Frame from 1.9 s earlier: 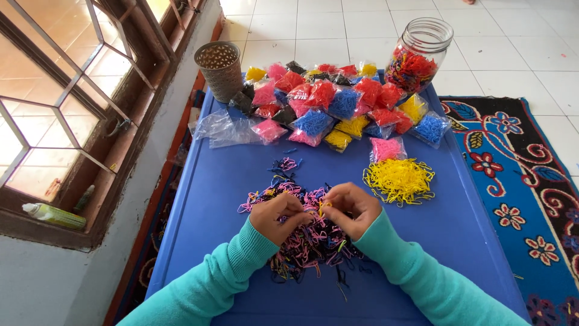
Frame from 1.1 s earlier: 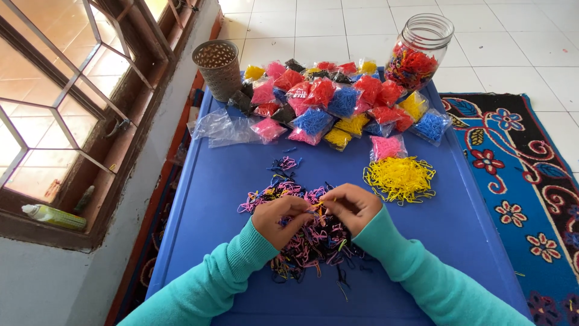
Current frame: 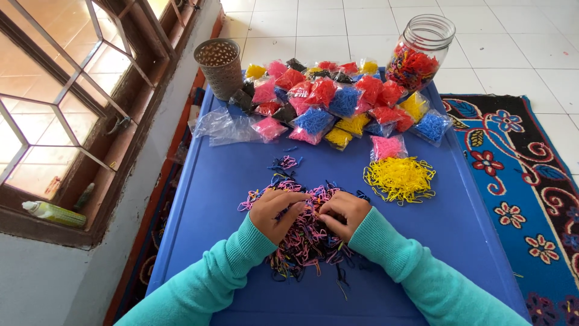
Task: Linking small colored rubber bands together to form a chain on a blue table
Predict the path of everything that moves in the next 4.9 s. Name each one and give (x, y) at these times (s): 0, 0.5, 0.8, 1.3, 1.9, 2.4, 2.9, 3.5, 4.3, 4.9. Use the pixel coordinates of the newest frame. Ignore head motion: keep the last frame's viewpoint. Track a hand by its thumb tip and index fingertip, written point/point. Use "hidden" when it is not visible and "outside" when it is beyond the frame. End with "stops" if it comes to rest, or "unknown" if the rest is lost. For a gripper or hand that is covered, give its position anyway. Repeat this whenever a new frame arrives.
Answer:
small bunch of yellow rubber bands: hidden hidden hidden (329, 206) (334, 199) (338, 193) (329, 204) (336, 203) (337, 190) (407, 159)
left hand: (302, 202)/(309, 195) (297, 200)/(306, 191) (304, 203)/(310, 190) (309, 207)/(311, 195) (311, 226)/(329, 226) (306, 210)/(315, 204) (311, 220)/(329, 210) (308, 210)/(311, 198) (293, 201)/(305, 201) (274, 185)/(274, 174)
right hand: (322, 216)/(321, 216) (327, 206)/(325, 205) (332, 194)/(331, 198) (331, 198)/(327, 196) (326, 207)/(319, 203) (337, 196)/(333, 188) (329, 206)/(327, 202) (336, 205)/(329, 198) (340, 192)/(340, 191) (422, 168)/(404, 157)

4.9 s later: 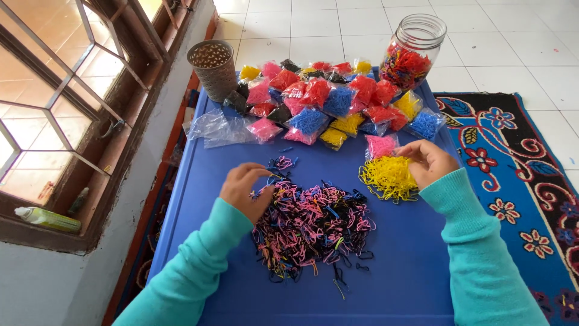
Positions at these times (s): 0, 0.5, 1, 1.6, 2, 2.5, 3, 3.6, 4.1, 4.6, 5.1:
small bunch of yellow rubber bands: hidden hidden (287, 192) (313, 210) (325, 201) (324, 200) (324, 200) (337, 197) (329, 205) (310, 210) (329, 199)
left hand: (269, 185)/(270, 175) (282, 200)/(276, 182) (286, 194)/(287, 192) (311, 216)/(311, 208) (309, 213)/(313, 203) (311, 216)/(310, 207) (306, 211)/(309, 203) (303, 207)/(310, 199) (303, 207)/(303, 193) (307, 213)/(302, 210) (291, 205)/(301, 205)
right hand: (416, 166)/(398, 155) (383, 177)/(368, 172) (324, 214)/(317, 210) (318, 211)/(317, 207) (326, 204)/(325, 197) (313, 218)/(311, 215) (327, 201)/(325, 198) (340, 192)/(337, 194) (339, 205)/(333, 197) (315, 220)/(312, 213) (334, 199)/(333, 200)

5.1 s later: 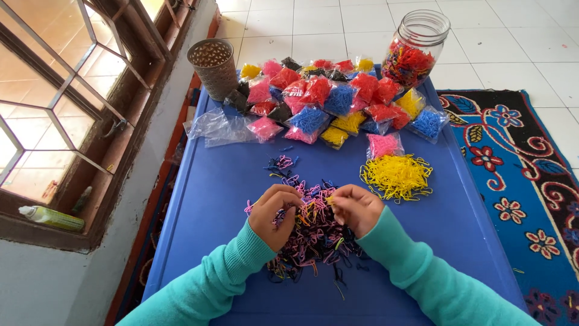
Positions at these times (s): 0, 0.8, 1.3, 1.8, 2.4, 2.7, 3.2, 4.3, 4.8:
small bunch of yellow rubber bands: (329, 199) (332, 199) (334, 198) (345, 203) (344, 211) (347, 211) (352, 201) (332, 233) (329, 228)
left hand: (290, 206)/(300, 206) (309, 216)/(309, 211) (302, 216)/(307, 217) (316, 231)/(316, 214) (315, 230)/(321, 216) (316, 231)/(324, 217) (315, 229)/(324, 217) (324, 235)/(333, 225) (320, 232)/(326, 227)
right hand: (334, 200)/(333, 201) (317, 222)/(313, 210) (337, 197)/(335, 198) (343, 195)/(338, 190) (326, 216)/(324, 208) (325, 215)/(329, 213) (348, 188)/(349, 189) (327, 227)/(323, 219) (329, 240)/(316, 217)

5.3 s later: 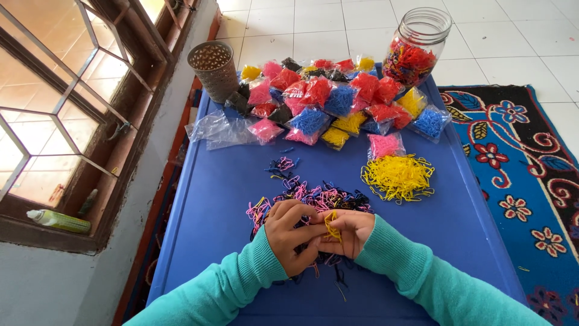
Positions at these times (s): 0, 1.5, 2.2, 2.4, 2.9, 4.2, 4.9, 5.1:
small bunch of yellow rubber bands: (332, 226) (332, 230) (334, 217) (337, 215) (402, 159) hidden hidden hidden
left hand: (317, 237)/(328, 228) (320, 227)/(321, 225) (320, 226)/(318, 221) (319, 225)/(316, 221) (294, 208)/(298, 208) (273, 191)/(280, 176) (297, 201)/(291, 172) (291, 196)/(285, 166)
right hand: (330, 225)/(313, 217) (327, 213)/(316, 215) (324, 221)/(314, 216) (325, 219)/(316, 215) (401, 152)/(395, 147) (416, 162)/(404, 126) (304, 243)/(315, 182) (292, 251)/(298, 184)

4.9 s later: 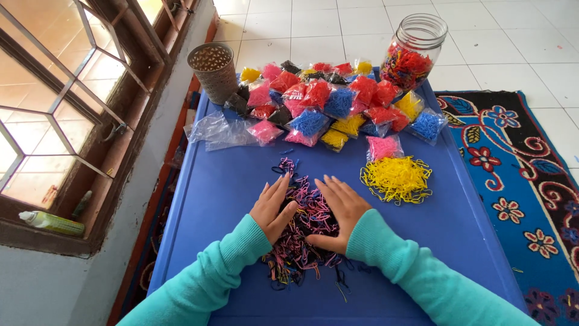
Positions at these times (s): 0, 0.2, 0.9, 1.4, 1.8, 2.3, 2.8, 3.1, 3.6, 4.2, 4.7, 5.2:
pile of mixed pink, black and blue rubber bands: (304, 226) (302, 230) (294, 234) (298, 225) (306, 222) stops
left hand: (298, 202)/(291, 173) (292, 197)/(286, 168) (242, 164)/(272, 164) (244, 165)/(253, 162) (295, 211)/(303, 197) (298, 217)/(297, 208) (296, 206)/(295, 206) (292, 199)/(296, 193) (291, 203)/(295, 197) (290, 204)/(294, 200) (291, 204)/(296, 202) (282, 203)/(296, 197)
right hand: (305, 244)/(315, 183) (294, 252)/(299, 186) (290, 239)/(280, 200) (283, 242)/(267, 241) (316, 198)/(313, 190) (317, 201)/(313, 198) (309, 196)/(313, 195) (313, 200)/(314, 196) (315, 198)/(313, 197) (310, 204)/(315, 205) (306, 209)/(307, 207) (314, 202)/(310, 202)

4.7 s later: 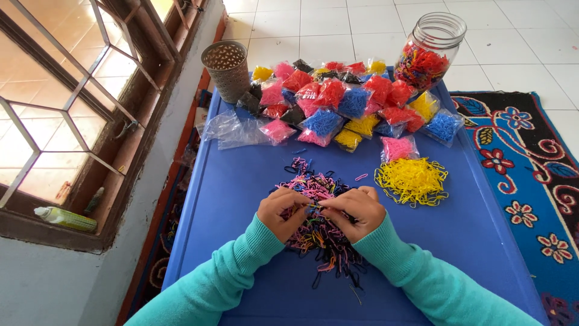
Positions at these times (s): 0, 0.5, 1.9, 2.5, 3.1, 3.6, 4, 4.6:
single yellow rubber band: (316, 206) (320, 203) (386, 165) hidden hidden hidden hidden hidden
left hand: (305, 204)/(310, 202) (296, 203)/(311, 197) (326, 226)/(327, 214) (330, 283)/(350, 251) (327, 226)/(326, 212) (314, 219)/(315, 209) (319, 221)/(321, 212) (323, 226)/(324, 211)
right hand: (322, 209)/(323, 208) (329, 203)/(326, 202) (392, 162)/(381, 157) (434, 158)/(416, 154) (326, 248)/(326, 199) (339, 208)/(341, 204) (335, 200)/(327, 195) (337, 197)/(338, 197)

